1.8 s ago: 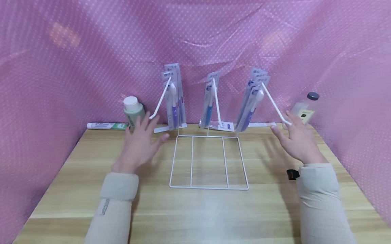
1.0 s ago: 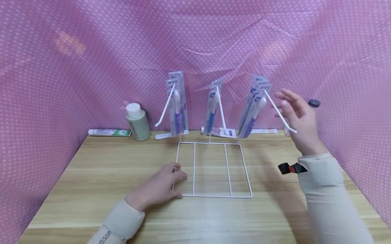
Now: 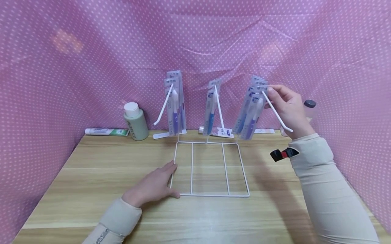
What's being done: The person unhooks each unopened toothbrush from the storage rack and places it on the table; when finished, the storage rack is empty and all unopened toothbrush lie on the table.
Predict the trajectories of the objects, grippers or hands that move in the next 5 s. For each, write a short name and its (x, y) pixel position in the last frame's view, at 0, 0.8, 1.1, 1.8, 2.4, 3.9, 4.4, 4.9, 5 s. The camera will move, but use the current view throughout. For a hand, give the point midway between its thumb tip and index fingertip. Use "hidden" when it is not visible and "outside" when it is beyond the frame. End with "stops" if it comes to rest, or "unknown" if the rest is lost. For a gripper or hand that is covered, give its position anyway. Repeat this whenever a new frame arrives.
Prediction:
packaged purple toothbrush: (254, 114) (263, 138) (268, 149) (295, 155) (275, 163) (267, 169) stops
packaged blue toothbrush: hidden (250, 107) (250, 107) (250, 107) (250, 107) (250, 107) (251, 108) (252, 114) (253, 118)
right hand: (263, 91) (274, 114) (279, 121) (312, 119) (267, 129) (269, 80) (266, 81) (264, 88) (265, 92)

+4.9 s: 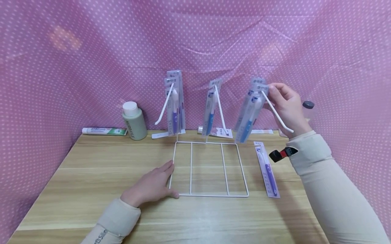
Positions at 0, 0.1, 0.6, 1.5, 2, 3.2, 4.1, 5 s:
packaged blue toothbrush: (252, 114) (254, 119) (264, 139) (285, 174) (302, 171) (281, 168) (278, 170) (278, 170)
right hand: (264, 88) (266, 92) (274, 109) (297, 131) (317, 126) (273, 140) (270, 105) (262, 88)

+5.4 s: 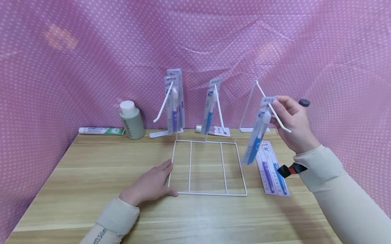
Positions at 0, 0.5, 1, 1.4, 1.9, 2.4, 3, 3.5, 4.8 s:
packaged blue toothbrush: (259, 131) (272, 156) (277, 165) (291, 166) (305, 159) (298, 161) (287, 169) stops
right hand: (268, 103) (280, 119) (286, 126) (303, 124) (303, 118) (290, 129) (277, 143) (274, 137) (218, 79)

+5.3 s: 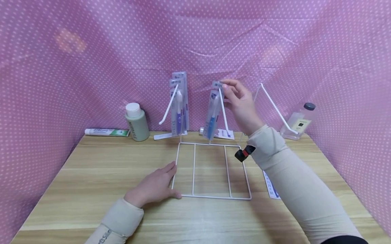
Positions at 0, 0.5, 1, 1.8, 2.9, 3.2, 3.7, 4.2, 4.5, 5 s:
packaged blue toothbrush: (213, 112) (216, 130) (220, 151) (239, 179) (312, 168) (306, 170) (302, 172) stops
right hand: (218, 85) (222, 99) (224, 121) (238, 139) (303, 136) (296, 142) (290, 147) (293, 134) (277, 129) (233, 179)

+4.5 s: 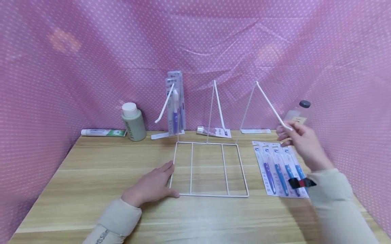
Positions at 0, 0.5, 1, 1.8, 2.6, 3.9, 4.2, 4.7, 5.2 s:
packaged purple toothbrush: (173, 107) (173, 107) (173, 107) (173, 107) (178, 109) (160, 152) (154, 162) (142, 167) (146, 169)
left hand: (174, 179) (174, 179) (174, 179) (158, 78) (168, 82) (152, 118) (145, 122) (138, 124) (145, 132)
right hand: (273, 127) (230, 177) (234, 182) (232, 182) unknown

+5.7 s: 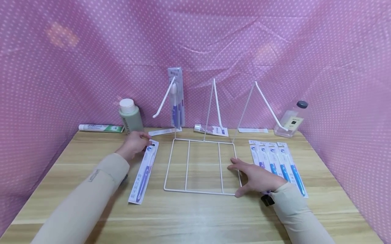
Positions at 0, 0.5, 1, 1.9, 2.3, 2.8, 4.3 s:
packaged purple toothbrush: (175, 101) (175, 101) (175, 101) (177, 103) (175, 105) (168, 121) (117, 156)
left hand: (149, 141) (150, 144) (156, 91) (167, 72) (168, 75) (162, 87) (116, 109)

